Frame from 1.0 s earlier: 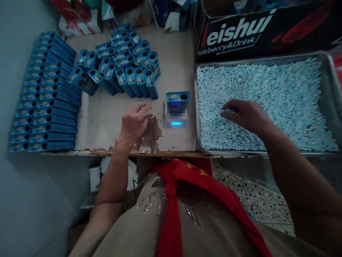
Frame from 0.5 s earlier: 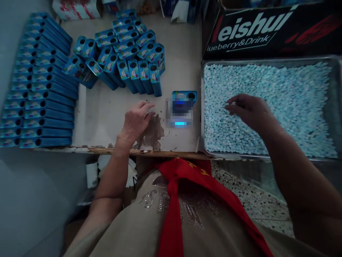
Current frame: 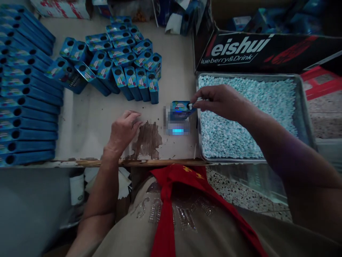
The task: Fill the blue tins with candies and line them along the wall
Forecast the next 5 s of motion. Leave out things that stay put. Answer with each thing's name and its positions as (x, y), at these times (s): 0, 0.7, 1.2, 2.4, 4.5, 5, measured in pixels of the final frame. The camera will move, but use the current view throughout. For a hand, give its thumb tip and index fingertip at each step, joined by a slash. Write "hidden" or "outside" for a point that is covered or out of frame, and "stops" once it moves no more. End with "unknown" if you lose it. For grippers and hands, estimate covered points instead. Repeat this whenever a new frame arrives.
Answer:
blue candy tin: (182, 109) (182, 109) (182, 108) (182, 109) (97, 44) (30, 48)
left hand: (139, 121)/(141, 117) (150, 114)/(152, 110) (177, 104)/(177, 100) (175, 102)/(174, 101) (97, 52)/(83, 21) (30, 24)/(32, 40)
right hand: (191, 105)/(190, 105) (254, 101)/(255, 105) (237, 111)/(237, 114) (194, 98)/(199, 101) unknown

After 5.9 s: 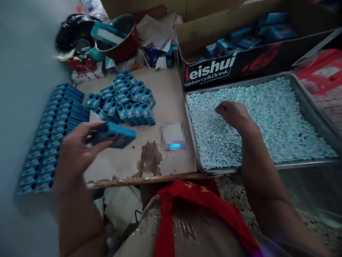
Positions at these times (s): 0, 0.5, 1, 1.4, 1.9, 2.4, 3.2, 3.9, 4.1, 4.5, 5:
blue candy tin: (113, 135) (173, 130) (173, 131) (173, 131) (179, 127) (206, 120) (177, 124) (173, 131) stops
handful of pale blue candies: hidden hidden (230, 122) (227, 113) (214, 105) (230, 110) (232, 119) (222, 121) (217, 124) hidden hidden
left hand: (109, 142)/(107, 124) (166, 134)/(174, 118) (145, 143)/(143, 134) (155, 139)/(151, 129) (183, 132)/(177, 123) (208, 128)/(203, 117) (182, 129)/(174, 120) (158, 133)/(150, 125) (150, 133)/(145, 129) (151, 135)/(145, 131) (152, 139)/(147, 132)
right hand: (217, 112)/(215, 115) (210, 126)/(216, 120) (219, 111)/(225, 114) (220, 104)/(222, 109) (211, 87)/(214, 101) (253, 66)/(231, 99) (228, 107)/(233, 112) (217, 117)/(218, 116) (213, 120)/(212, 117) (188, 122)/(190, 121) (188, 121)/(190, 120)

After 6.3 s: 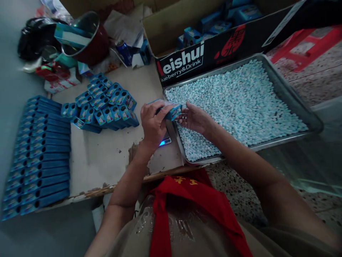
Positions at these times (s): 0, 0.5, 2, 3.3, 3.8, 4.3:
blue candy tin: (171, 112) (158, 113) (148, 133) (148, 133) (142, 129) (35, 109)
left hand: (167, 114)/(172, 107) (160, 118)/(152, 112) (126, 147)/(112, 141) (146, 138)/(136, 128) (145, 130)/(144, 124) (35, 97)/(35, 101)
right hand: (183, 100)/(180, 110) (182, 110)/(179, 110) (182, 117)/(182, 115) (159, 121)/(153, 116) (190, 123)/(188, 121) (160, 116)/(157, 115)

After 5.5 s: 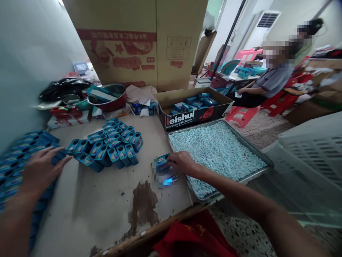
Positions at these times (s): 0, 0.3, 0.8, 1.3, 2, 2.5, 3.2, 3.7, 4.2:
handful of pale blue candies: hidden hidden hidden (203, 144) (203, 147) (206, 146) (199, 152) hidden hidden
left hand: (74, 157)/(67, 155) (84, 176)/(83, 169) (126, 180)/(125, 176) (126, 175)/(127, 173) (128, 172)/(124, 172) (133, 174)/(128, 173) (137, 172)/(130, 172) (136, 172)/(131, 170) (141, 171)/(137, 171)
right hand: (167, 163)/(166, 164) (170, 161)/(169, 156) (189, 167)/(188, 162) (200, 139)/(202, 141) (200, 138)/(203, 139) (207, 142)/(207, 138) (193, 147)/(194, 146) (179, 149)/(184, 151) (184, 140)/(186, 144)

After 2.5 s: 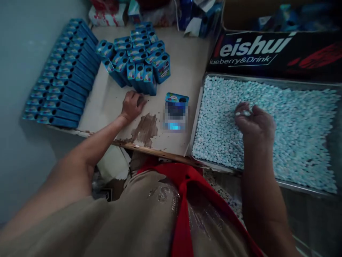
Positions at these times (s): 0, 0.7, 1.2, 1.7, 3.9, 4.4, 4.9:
blue candy tin: (150, 79) (150, 79) (150, 79) (150, 79) (150, 79) (150, 79) (209, 105)
handful of pale blue candies: (245, 112) (227, 113) hidden hidden hidden hidden hidden
left hand: (146, 101)/(142, 98) (148, 101)/(143, 98) (147, 100)/(144, 97) (147, 100)/(146, 98) (122, 97)/(118, 77) (164, 114)/(156, 96) (206, 104)/(212, 101)
right hand: (252, 106)/(258, 101) (224, 103)/(227, 102) (200, 92)/(205, 98) (215, 83)/(214, 90) (212, 134)/(210, 123) (224, 130)/(223, 129) (231, 97)/(218, 109)

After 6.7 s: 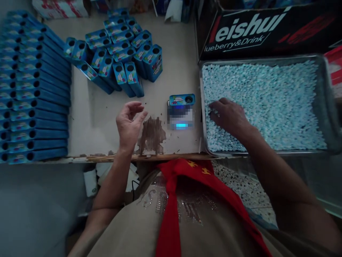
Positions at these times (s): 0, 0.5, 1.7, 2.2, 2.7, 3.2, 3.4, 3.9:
blue candy tin: (182, 103) (182, 103) (221, 92) (186, 104) stops
left hand: (148, 112)/(140, 106) (154, 110)/(147, 104) (208, 95)/(214, 88) (182, 110)/(172, 98) (136, 111)/(127, 106) (134, 114)/(124, 108) (137, 115)/(130, 109) (146, 117)/(139, 109)
right hand: (215, 113)/(211, 108) (230, 110)/(232, 105) (229, 88)/(222, 101) (221, 103)/(217, 103) (218, 101)/(218, 100) (204, 99)/(204, 97) (203, 100)/(204, 98) (192, 104)/(188, 97)

